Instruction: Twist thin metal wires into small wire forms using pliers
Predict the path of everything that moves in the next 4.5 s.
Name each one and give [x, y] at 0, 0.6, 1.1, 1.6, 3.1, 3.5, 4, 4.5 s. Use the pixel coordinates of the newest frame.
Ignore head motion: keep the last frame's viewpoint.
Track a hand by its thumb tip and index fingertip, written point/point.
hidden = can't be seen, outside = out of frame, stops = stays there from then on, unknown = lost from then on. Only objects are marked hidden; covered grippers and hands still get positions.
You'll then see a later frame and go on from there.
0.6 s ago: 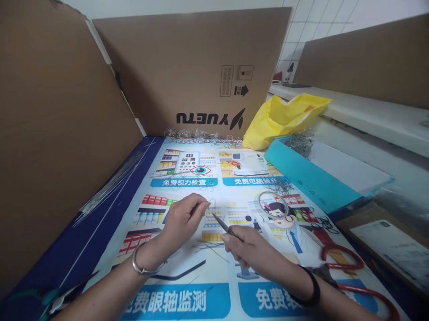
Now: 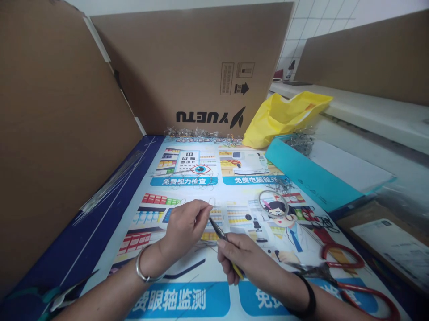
needle-nose pliers with yellow handles: [224, 239] [223, 239] [219, 236] [219, 234] [238, 211] stops
thin bent metal wire: [211, 210] [210, 210] [208, 206] [208, 205] [195, 191] [183, 198] [185, 200] [187, 200]
left hand: [208, 208]/[209, 212] [208, 206]/[209, 211] [203, 201]/[203, 206] [205, 204]/[205, 208] [190, 193]/[191, 197] [178, 206]/[177, 208] [178, 205]/[178, 210] [176, 210]/[181, 210]
right hand: [217, 240]/[221, 260] [213, 242]/[223, 260] [212, 237]/[216, 257] [211, 234]/[217, 256] [230, 211]/[234, 224] [230, 212]/[234, 228] stops

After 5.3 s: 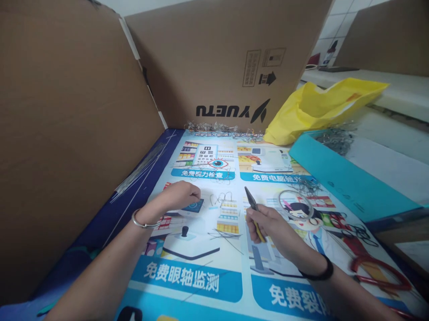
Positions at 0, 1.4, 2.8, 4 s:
needle-nose pliers with yellow handles: [253, 206] [250, 210] [230, 211] [230, 206]
thin bent metal wire: [203, 195] [219, 200] [218, 200] [220, 204]
left hand: [195, 199]/[196, 205] [214, 202]/[214, 204] [220, 193]/[215, 201] [218, 199]/[221, 205]
right hand: [247, 208]/[250, 224] [240, 216]/[243, 224] [224, 213]/[219, 208] [222, 212]/[221, 215]

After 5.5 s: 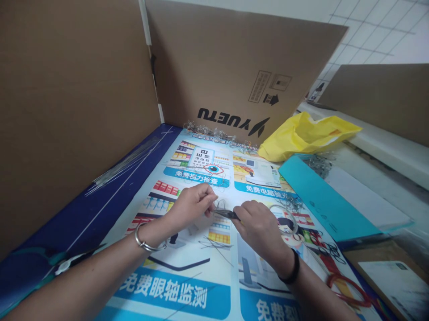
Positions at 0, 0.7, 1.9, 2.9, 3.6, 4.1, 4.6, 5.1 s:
needle-nose pliers with yellow handles: [231, 215] [231, 217] [232, 219] [225, 229] [223, 227] [226, 226] stops
left hand: [216, 196]/[214, 204] [215, 198]/[215, 205] [212, 203]/[213, 212] [211, 195]/[210, 198] [214, 202]/[213, 203] [217, 204]/[216, 203] [215, 207]/[219, 208] [212, 205]/[217, 208]
right hand: [234, 216]/[237, 219] [237, 217]/[238, 223] [233, 222]/[240, 224] [221, 229]/[220, 251] [220, 228]/[218, 248] [223, 225]/[222, 247] [224, 225]/[225, 244] [224, 224]/[225, 243]

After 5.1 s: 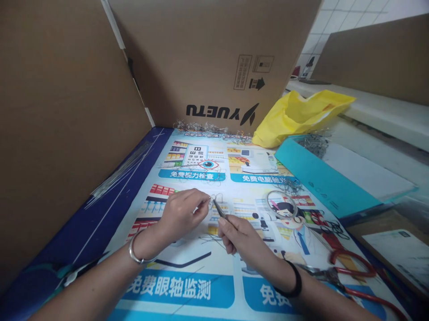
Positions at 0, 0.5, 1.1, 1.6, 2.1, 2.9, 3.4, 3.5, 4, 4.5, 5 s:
needle-nose pliers with yellow handles: [223, 217] [223, 217] [227, 217] [230, 220] [232, 222] [232, 207] [231, 209] [230, 209] [217, 231] [220, 232] [239, 206]
thin bent metal wire: [214, 199] [213, 200] [212, 200] [213, 209] [213, 212] [193, 195] [196, 206] [196, 208] [191, 201] [200, 201] [226, 209]
left hand: [204, 201]/[209, 203] [206, 201]/[209, 204] [205, 202]/[207, 207] [206, 210]/[208, 213] [208, 210]/[213, 214] [187, 194]/[188, 198] [189, 222]/[188, 219] [188, 221]/[187, 223] [185, 205]/[184, 209] [194, 202]/[196, 208] [221, 206]/[223, 210]
right hand: [219, 218]/[222, 236] [218, 217]/[222, 237] [220, 221]/[234, 233] [227, 224]/[239, 231] [229, 227]/[239, 230] [226, 209]/[238, 219] [225, 212]/[238, 221] [224, 213]/[237, 222] [218, 237]/[217, 234] [216, 237]/[217, 240] [230, 210]/[230, 214]

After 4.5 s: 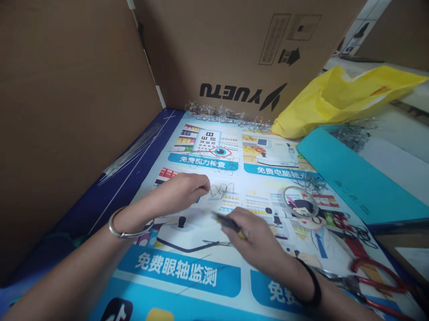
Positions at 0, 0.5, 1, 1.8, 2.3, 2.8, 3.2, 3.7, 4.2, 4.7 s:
needle-nose pliers with yellow handles: [230, 224] [255, 200] [268, 194] [265, 193] [266, 195] [259, 196] [260, 195] [258, 194] stops
thin bent metal wire: [211, 190] [239, 201] [249, 193] [249, 197] [248, 195] [243, 196] [244, 199] [244, 199] [242, 200] [247, 200]
left hand: [204, 190]/[206, 197] [235, 197]/[237, 202] [247, 186]/[245, 190] [245, 193]/[246, 197] [248, 192]/[248, 189] [246, 190]/[244, 196] [243, 194]/[245, 203] [238, 198]/[241, 204] [237, 199]/[232, 204] [243, 205]/[239, 206]
right hand: [226, 228]/[226, 231] [244, 203]/[243, 206] [254, 194]/[254, 198] [255, 194]/[251, 199] [252, 195]/[252, 200] [246, 199]/[246, 204] [247, 199]/[247, 203] [248, 198]/[248, 205] [246, 200]/[247, 204] [244, 200]/[245, 206]

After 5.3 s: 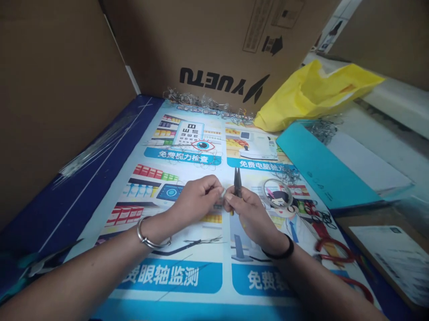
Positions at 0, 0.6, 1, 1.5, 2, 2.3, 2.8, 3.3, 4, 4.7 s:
needle-nose pliers with yellow handles: [237, 190] [238, 189] [239, 188] [235, 188] [231, 191] [235, 190] [232, 192] [232, 191] [230, 194] [227, 196]
thin bent metal wire: [223, 193] [223, 192] [224, 190] [213, 178] [213, 182] [214, 179] [216, 181] [216, 179] [211, 176] [213, 182]
left hand: [220, 189]/[219, 198] [223, 187]/[220, 194] [224, 186]/[224, 188] [212, 171]/[210, 176] [215, 174]/[211, 177] [212, 172]/[210, 175] [214, 178]/[214, 181] [214, 176]/[213, 181] [210, 169]/[206, 174] [214, 172]/[209, 178]
right hand: [227, 193]/[228, 201] [227, 192]/[226, 197] [229, 191]/[228, 196] [233, 193]/[238, 193] [239, 192]/[239, 195] [232, 194]/[235, 194] [231, 195]/[236, 196] [231, 196]/[236, 196] [226, 198]/[230, 197] [225, 200]/[227, 200]

